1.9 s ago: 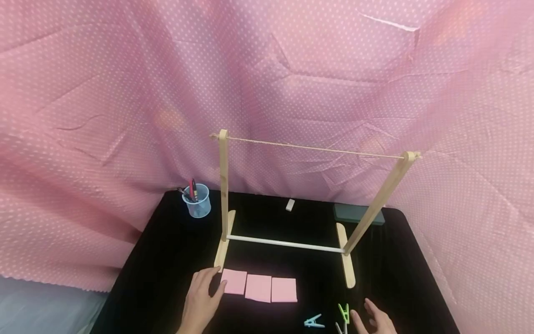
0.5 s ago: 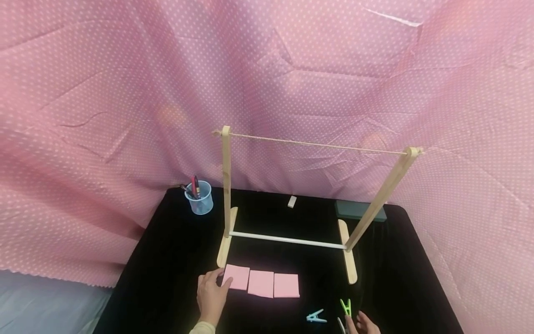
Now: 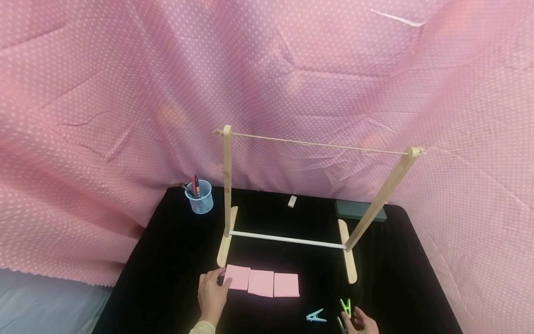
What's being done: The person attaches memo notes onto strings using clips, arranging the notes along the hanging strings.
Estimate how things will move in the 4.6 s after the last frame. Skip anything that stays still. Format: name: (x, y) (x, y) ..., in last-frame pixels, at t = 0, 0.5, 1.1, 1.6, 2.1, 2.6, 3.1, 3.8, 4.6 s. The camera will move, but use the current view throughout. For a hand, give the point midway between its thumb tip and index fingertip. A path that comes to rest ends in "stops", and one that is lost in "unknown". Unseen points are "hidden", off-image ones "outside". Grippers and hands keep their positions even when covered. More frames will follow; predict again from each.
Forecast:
pink memo note: (238, 277) (239, 279) (238, 281) (237, 281) (237, 282) (237, 280) (234, 270) (248, 243) (258, 215)
green clothespin: (347, 308) (347, 308) (346, 308) (346, 308) (345, 305) (345, 303) (344, 294) (339, 276) (329, 255)
left hand: (225, 273) (224, 275) (223, 275) (224, 276) (224, 277) (224, 276) (221, 267) (232, 238) (242, 209)
right hand: (346, 312) (344, 307) (342, 305) (342, 305) (340, 301) (340, 299) (339, 290) (335, 275) (327, 255)

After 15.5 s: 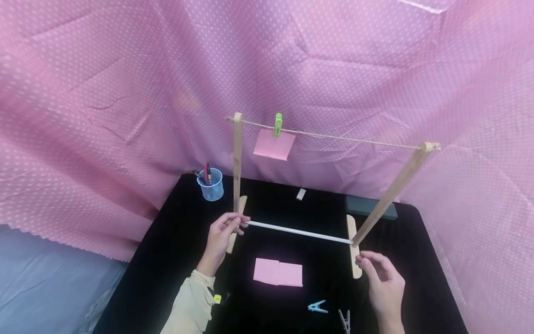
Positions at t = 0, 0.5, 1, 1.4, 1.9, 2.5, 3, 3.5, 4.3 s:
left hand: (238, 217) (240, 242) (245, 252) (249, 257) (253, 260) (253, 259) (254, 262) stops
right hand: (358, 256) (356, 290) (340, 306) (342, 311) stops

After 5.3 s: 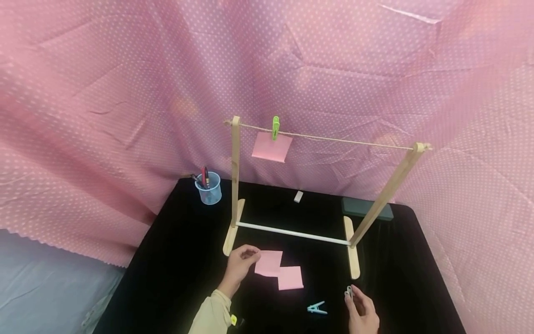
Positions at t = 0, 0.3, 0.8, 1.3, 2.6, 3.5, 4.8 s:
pink memo note: (269, 263) (277, 252) (291, 228) (303, 211) (313, 176) (313, 170) (314, 164)
gray clothespin: (349, 293) (344, 281) (346, 261) (351, 240) (343, 176) (338, 138) (318, 125)
left hand: (256, 252) (264, 242) (277, 218) (288, 201) (298, 166) (299, 156) (295, 150)
right hand: (345, 291) (340, 279) (342, 257) (348, 233) (341, 171) (338, 131) (316, 118)

